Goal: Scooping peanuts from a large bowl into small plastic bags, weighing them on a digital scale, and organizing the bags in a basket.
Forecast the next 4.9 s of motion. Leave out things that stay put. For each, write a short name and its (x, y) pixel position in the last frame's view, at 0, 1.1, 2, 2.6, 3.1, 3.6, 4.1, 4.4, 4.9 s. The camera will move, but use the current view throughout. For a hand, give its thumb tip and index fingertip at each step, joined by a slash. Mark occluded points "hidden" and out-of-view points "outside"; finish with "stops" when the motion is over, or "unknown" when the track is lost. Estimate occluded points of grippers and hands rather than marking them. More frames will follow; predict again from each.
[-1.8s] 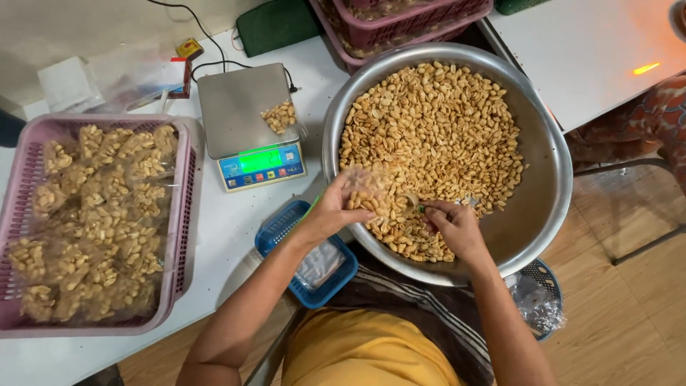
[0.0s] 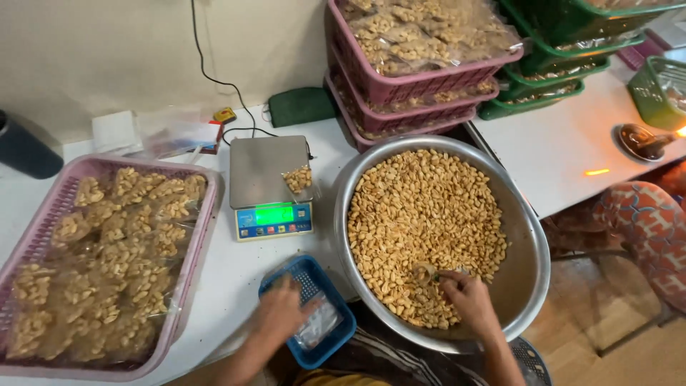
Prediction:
small clear scoop with green handle: (427, 274) (416, 254) (442, 249) (434, 278) (429, 280) hidden hidden hidden (435, 282)
small clear peanut bag: (298, 180) (298, 180) (298, 180) (298, 180) (360, 240) (418, 282) (422, 293) (422, 313) (69, 281)
small clear peanut bag: hidden (394, 267) (409, 274) (254, 173) stops
left hand: (317, 299)/(297, 289) (398, 274)/(388, 267) (410, 275)/(412, 262) (281, 187)/(295, 172) (354, 233)/(356, 218) (411, 268)/(419, 261) (420, 272)/(424, 274) (413, 282)/(421, 288) (129, 258)/(111, 240)
right hand: (447, 281)/(436, 276) (440, 264)/(431, 257) (466, 263)/(457, 253) (458, 288)/(448, 281) (450, 290)/(441, 283) (447, 289)/(442, 281) (449, 291)/(441, 281) (451, 291)/(444, 280) (451, 283)/(449, 286)

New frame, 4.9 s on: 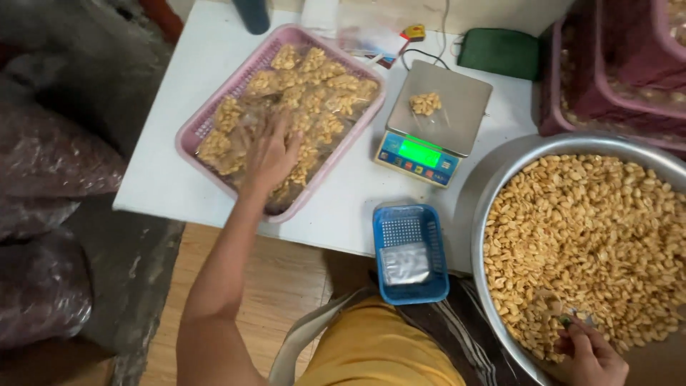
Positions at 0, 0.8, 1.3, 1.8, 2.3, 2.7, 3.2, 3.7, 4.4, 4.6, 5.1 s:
small clear scoop with green handle: (552, 309) (527, 305) (576, 313) (537, 306) (580, 283) (601, 287) (573, 300) (545, 300) (543, 315) hidden hidden
small clear peanut bag: (426, 105) (426, 105) (426, 105) (426, 105) (426, 105) (426, 105) (426, 105) (424, 116) (538, 307) (546, 312) (561, 305)
small clear peanut bag: hidden hidden hidden (440, 237) (534, 286) (556, 286) (491, 125) (459, 117) stops
left hand: (301, 130)/(293, 108) (398, 247)/(394, 230) (410, 249)/(407, 240) (440, 233)/(449, 236) (551, 285)/(537, 281) (545, 301)/(561, 276) (502, 126)/(497, 125) (425, 110)/(427, 108) (549, 299)/(572, 295) (560, 308)/(569, 281) (555, 310)/(574, 288)
right hand: (574, 322)/(567, 323) (548, 316)/(538, 311) (565, 323)/(564, 318) (558, 316)/(546, 310) (604, 318)/(600, 301) (617, 321)/(613, 304) (602, 326)/(591, 320) (568, 322)/(558, 311) (567, 320)/(560, 313) (567, 327)/(561, 320) (567, 324)/(563, 314)

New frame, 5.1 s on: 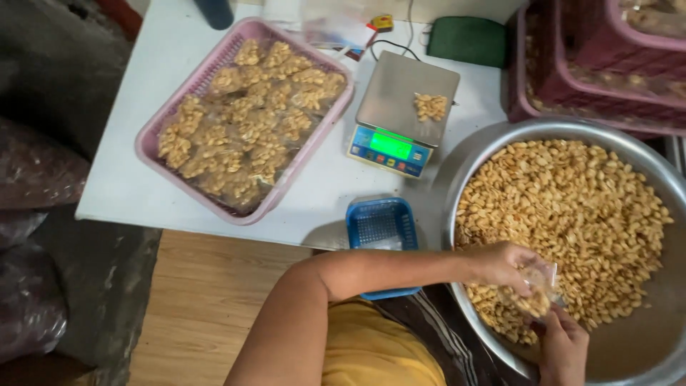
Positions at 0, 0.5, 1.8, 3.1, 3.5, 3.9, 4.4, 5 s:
small clear scoop with green handle: hidden hidden (559, 259) (567, 265) (540, 288) (528, 293) stops
small clear peanut bag: (535, 289) (517, 284) hidden hidden hidden hidden hidden hidden
small clear peanut bag: (430, 107) (430, 107) (430, 107) (430, 107) (430, 107) (430, 107) (482, 216) (513, 320)
small clear peanut bag: hidden hidden (382, 232) (516, 268) (461, 123) (397, 88) stops
left hand: (527, 296)/(545, 272) (540, 267)/(539, 262) (382, 247)/(376, 245) (506, 279)/(519, 256) (462, 121)/(465, 117) (413, 120)/(431, 115) (491, 211)/(500, 205) (525, 290)/(533, 300)
right hand: (542, 307)/(539, 298) (536, 305)/(528, 301) (556, 273)/(555, 272) (589, 300)/(587, 281) (567, 311)/(555, 307) (550, 316)/(538, 304) (547, 313)/(536, 302) (544, 318)/(542, 309)

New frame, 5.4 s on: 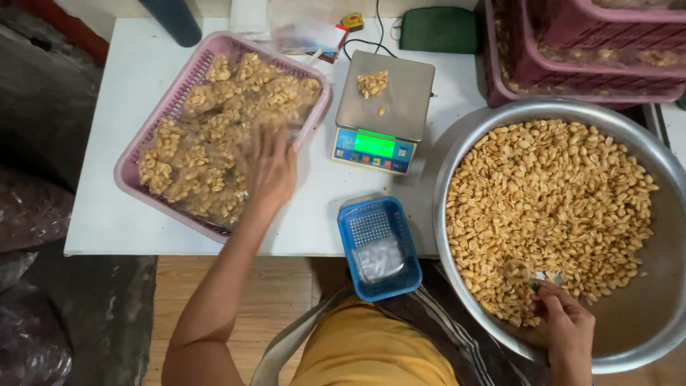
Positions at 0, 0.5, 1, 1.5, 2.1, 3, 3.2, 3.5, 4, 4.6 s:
small clear scoop with green handle: (521, 274) (592, 264) (501, 277) (565, 288) (508, 279) (548, 250) (546, 248) (536, 242) (561, 242) (522, 269)
small clear peanut bag: hidden hidden hidden hidden (386, 247) (500, 242) (493, 237) (502, 250) (512, 251) (414, 106)
left hand: (295, 146)/(288, 115) (379, 249)/(362, 240) (376, 248)/(374, 226) (378, 257)/(376, 219) (377, 253)/(380, 238) (496, 245)/(490, 244) (495, 243)/(480, 237) (506, 254)/(500, 243) (502, 267)/(518, 243) (426, 110)/(423, 108)
right hand: (543, 291)/(538, 284) (587, 280)/(584, 285) (518, 282)/(508, 279) (567, 298)/(569, 296) (522, 292)/(516, 284) (583, 271)/(571, 258) (579, 267)/(567, 256) (553, 271)/(545, 254) (570, 278)/(569, 265) (531, 288)/(531, 277)

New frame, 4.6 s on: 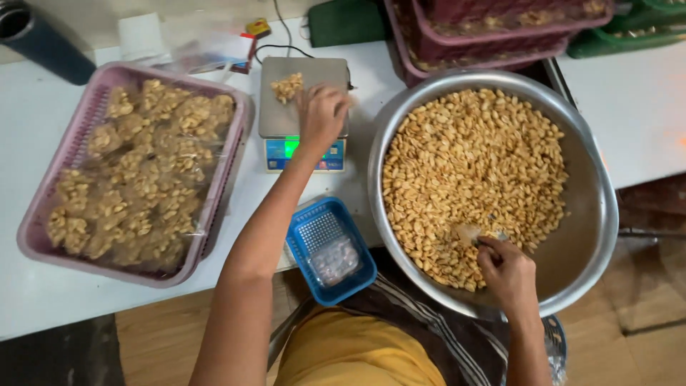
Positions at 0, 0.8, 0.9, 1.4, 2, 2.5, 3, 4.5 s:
small clear scoop with green handle: (469, 236) (465, 242) (465, 241) (464, 245) (468, 238) (463, 240) (467, 219) (484, 224)
small clear peanut bag: (286, 88) (397, 192) (416, 212) (448, 252) (402, 215) hidden hidden hidden
small clear peanut bag: hidden hidden hidden hidden hidden hidden (338, 246) (397, 163)
left hand: (350, 104)/(347, 102) (401, 197)/(407, 171) (420, 212)/(431, 192) (458, 235)/(463, 229) (394, 207)/(413, 208) (268, 183)/(260, 165) (336, 242)/(331, 241) (410, 165)/(411, 159)
right hand: (480, 252)/(479, 242) (482, 259)/(475, 248) (482, 259)/(475, 248) (477, 257)/(475, 246) (483, 257)/(480, 247) (485, 253)/(479, 249) (469, 237)/(464, 229) (501, 250)/(495, 235)

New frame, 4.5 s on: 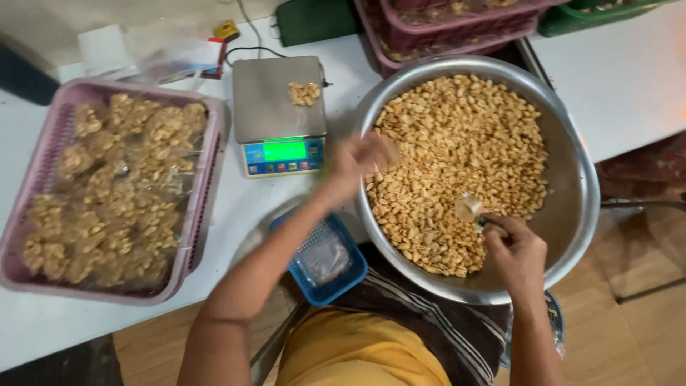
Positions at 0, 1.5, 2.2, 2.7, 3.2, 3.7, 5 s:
small clear scoop with green handle: (471, 209) (482, 215) (486, 221) (492, 222) (480, 225) (470, 176) (464, 202)
small clear peanut bag: (304, 94) (442, 224) (442, 223) (416, 218) (178, 114) hidden hidden
small clear peanut bag: (377, 155) (249, 98) stops
small clear peanut bag: hidden hidden hidden hidden hidden (323, 244) (436, 218)
left hand: (391, 157)/(391, 150) (423, 244)/(450, 211) (431, 238)/(445, 209) (408, 201)/(414, 203) (201, 114)/(182, 103) (324, 249)/(316, 248) (428, 230)/(437, 205)
right hand: (489, 233)/(482, 219) (515, 230)/(505, 220) (521, 234)/(509, 225) (521, 234)/(512, 230) (497, 238)/(490, 232) (472, 196)/(472, 196) (486, 227)/(481, 214)

